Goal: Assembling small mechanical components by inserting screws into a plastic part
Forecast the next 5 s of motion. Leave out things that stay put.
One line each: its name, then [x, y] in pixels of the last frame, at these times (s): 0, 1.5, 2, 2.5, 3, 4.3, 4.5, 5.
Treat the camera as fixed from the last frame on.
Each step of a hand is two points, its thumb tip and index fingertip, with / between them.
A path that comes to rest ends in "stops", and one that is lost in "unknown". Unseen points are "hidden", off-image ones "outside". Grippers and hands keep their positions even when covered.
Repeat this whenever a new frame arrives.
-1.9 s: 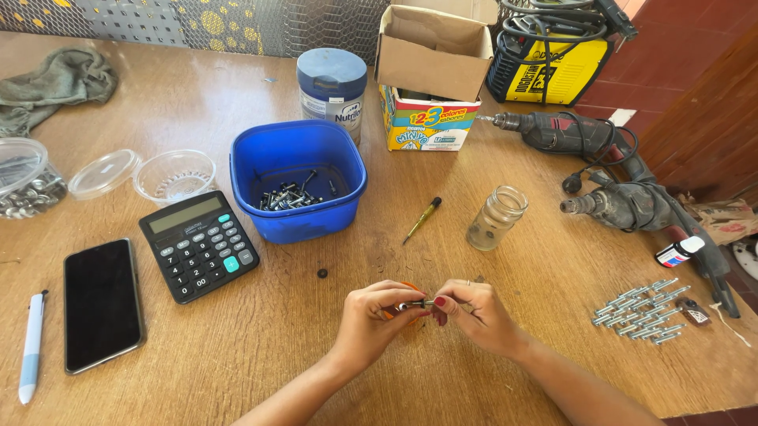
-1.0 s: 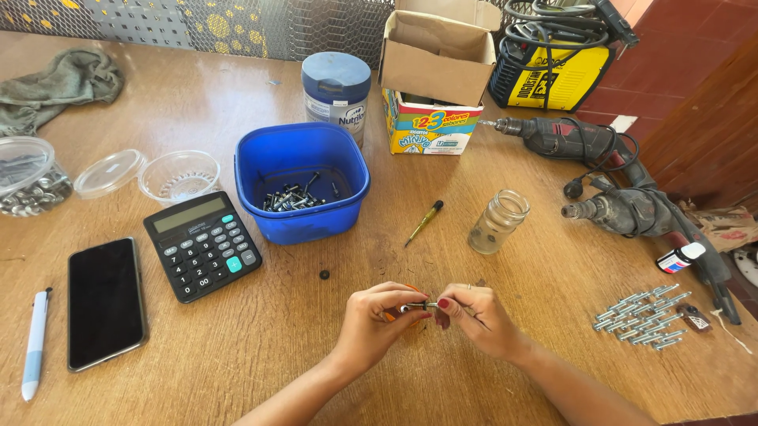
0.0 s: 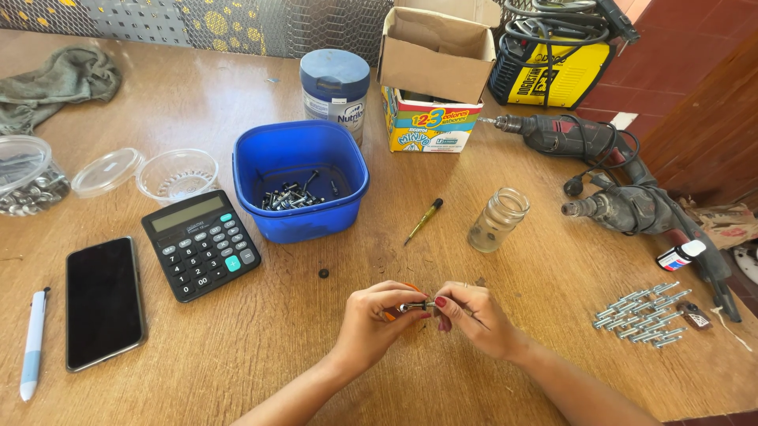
right hand: [438, 303]/[435, 316] [435, 307]/[428, 300] [438, 305]/[434, 318] [436, 311]/[432, 302] [439, 303]/[438, 321] [435, 311]/[430, 304] stops

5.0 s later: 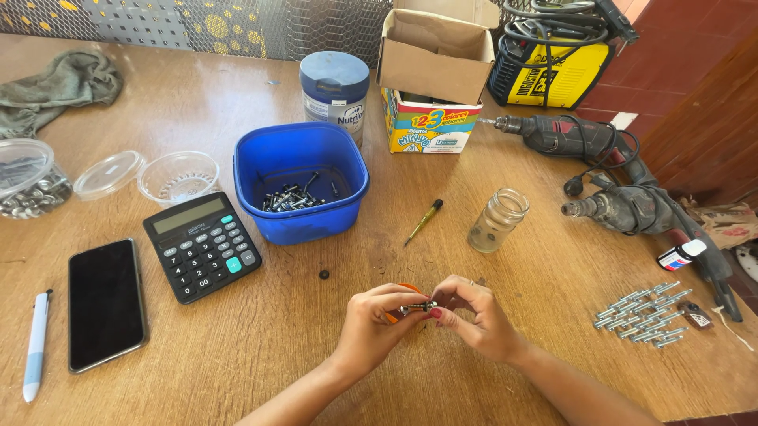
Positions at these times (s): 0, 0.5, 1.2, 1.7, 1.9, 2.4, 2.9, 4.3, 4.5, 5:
left hand: [430, 314]/[430, 303] [434, 321]/[432, 307] [434, 322]/[433, 308] [436, 322]/[433, 310] [435, 322]/[434, 310] [431, 317]/[429, 306] [433, 321]/[428, 311] [431, 311]/[425, 288] stops
right hand: [432, 312]/[429, 305] [437, 305]/[437, 325] [436, 307]/[438, 327] [436, 309]/[435, 323] [437, 308]/[440, 328] [432, 313]/[429, 313] [431, 320]/[434, 329] [435, 312]/[421, 315] [434, 315]/[422, 316] [432, 322]/[421, 302]

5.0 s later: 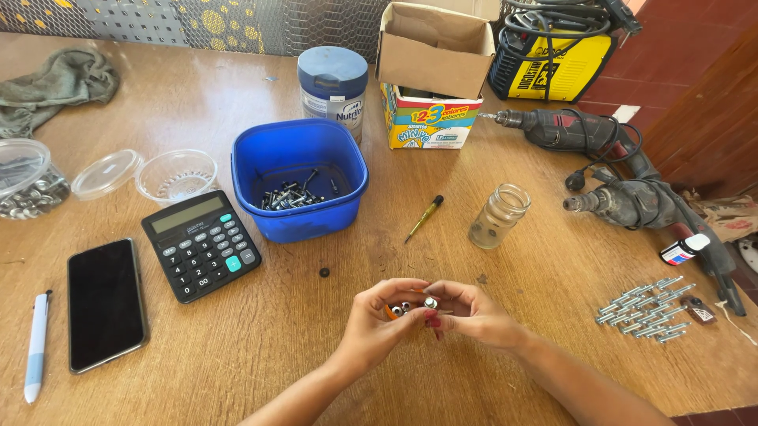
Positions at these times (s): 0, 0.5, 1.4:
right hand: [432, 321]/[421, 300] [433, 315]/[425, 316] [435, 313]/[423, 313]

